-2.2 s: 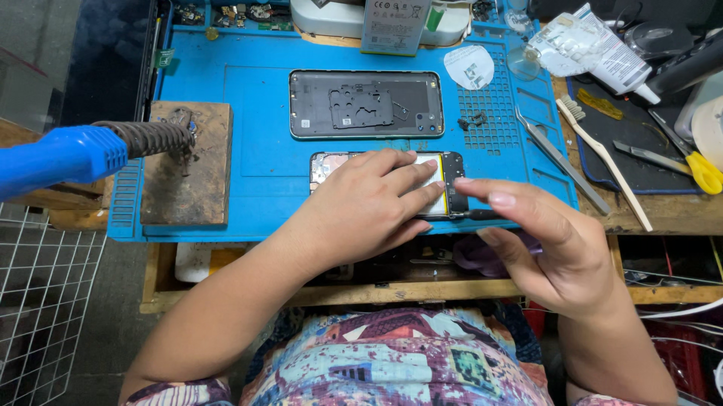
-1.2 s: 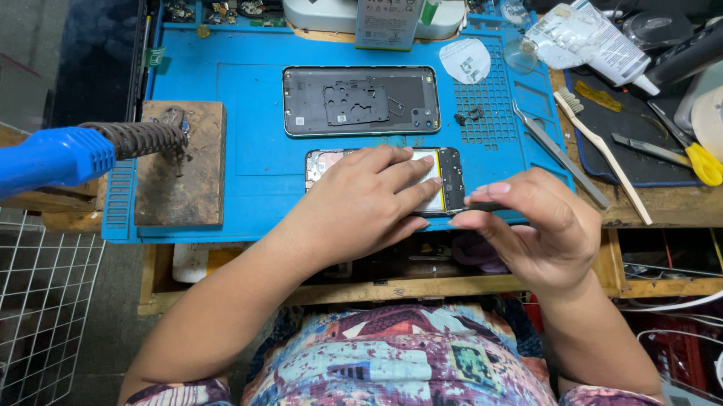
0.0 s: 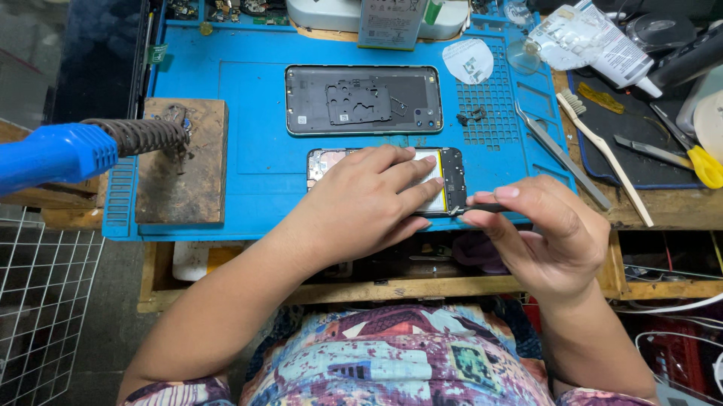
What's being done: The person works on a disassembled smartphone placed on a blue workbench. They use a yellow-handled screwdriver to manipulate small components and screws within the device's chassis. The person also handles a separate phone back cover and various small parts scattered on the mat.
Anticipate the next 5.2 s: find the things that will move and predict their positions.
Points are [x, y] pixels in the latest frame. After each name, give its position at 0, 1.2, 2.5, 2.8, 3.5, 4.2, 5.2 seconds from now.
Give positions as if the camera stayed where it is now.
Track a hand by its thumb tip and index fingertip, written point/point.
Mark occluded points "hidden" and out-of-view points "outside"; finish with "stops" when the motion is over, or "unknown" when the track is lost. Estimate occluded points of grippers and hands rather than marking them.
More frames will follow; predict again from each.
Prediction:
black precision screwdriver with yellow cap: [490, 208] [486, 208] [492, 59] [486, 60] [471, 65] [482, 61] [479, 69]
left hand: [418, 225]/[436, 181] [418, 225]/[437, 180] [416, 225]/[432, 181] [416, 224]/[432, 182] [416, 226]/[431, 182] [421, 197]/[413, 139] [419, 192]/[409, 123]
right hand: [475, 213]/[507, 188] [492, 215]/[500, 194] [464, 79]/[520, 25] [461, 75]/[517, 35] [446, 82]/[496, 44] [461, 68]/[516, 31] [460, 77]/[514, 37]

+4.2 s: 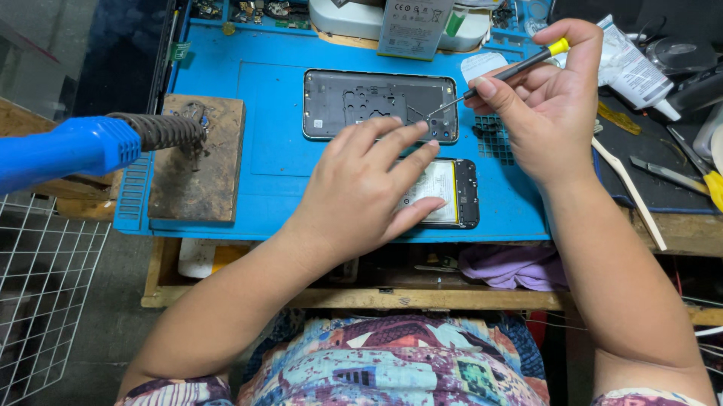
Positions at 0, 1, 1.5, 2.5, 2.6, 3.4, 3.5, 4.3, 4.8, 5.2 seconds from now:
black precision screwdriver with yellow cap: [505, 74] [502, 82] [517, 76] [555, 201] [554, 201] [553, 202] [553, 203] [554, 201] [545, 210] [526, 216]
left hand: [437, 207]/[432, 149] [436, 201]/[429, 132] [433, 200]/[418, 128] [439, 242]/[463, 210] [440, 241]/[462, 211] [444, 238]/[468, 216] [443, 236]/[470, 217] [441, 240]/[470, 222] [443, 239]/[470, 223] [441, 242]/[459, 213]
right hand: [483, 81]/[541, 47] [483, 89]/[539, 53] [494, 88]/[557, 49] [542, 211]/[597, 181] [541, 210]/[596, 181] [538, 211]/[593, 181] [538, 211]/[593, 181] [541, 209]/[596, 179] [523, 224]/[576, 187] [509, 235]/[539, 191]

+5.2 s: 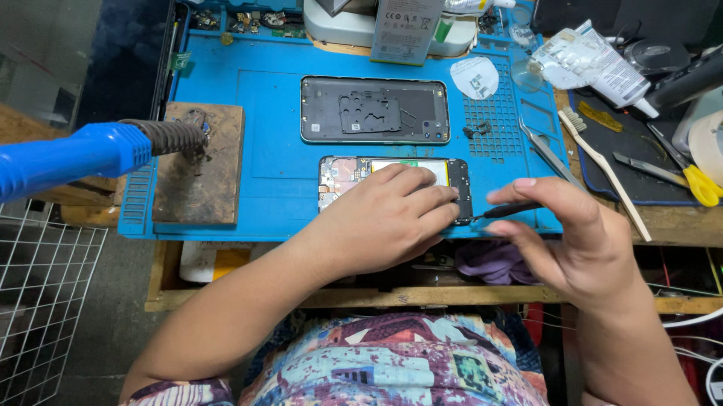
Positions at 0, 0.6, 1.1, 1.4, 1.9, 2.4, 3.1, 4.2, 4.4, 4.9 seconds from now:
black precision screwdriver with yellow cap: [513, 209] [517, 206] [511, 209] [497, 220] [494, 221] [504, 217] [515, 213] [500, 214] [492, 221] [505, 195]
left hand: [434, 237]/[450, 208] [432, 237]/[447, 209] [433, 237]/[447, 209] [432, 236]/[447, 208] [433, 238]/[449, 208] [433, 236]/[448, 208] [433, 237]/[448, 209] [433, 236]/[448, 208] [434, 237]/[451, 207] [332, 236]/[314, 154]
right hand: [498, 228]/[524, 184] [495, 221]/[530, 177] [490, 226]/[525, 185] [500, 226]/[512, 204] [504, 230]/[510, 206] [509, 228]/[523, 196] [485, 223]/[527, 185] [498, 222]/[511, 195] [486, 225]/[509, 198] [490, 212]/[491, 172]

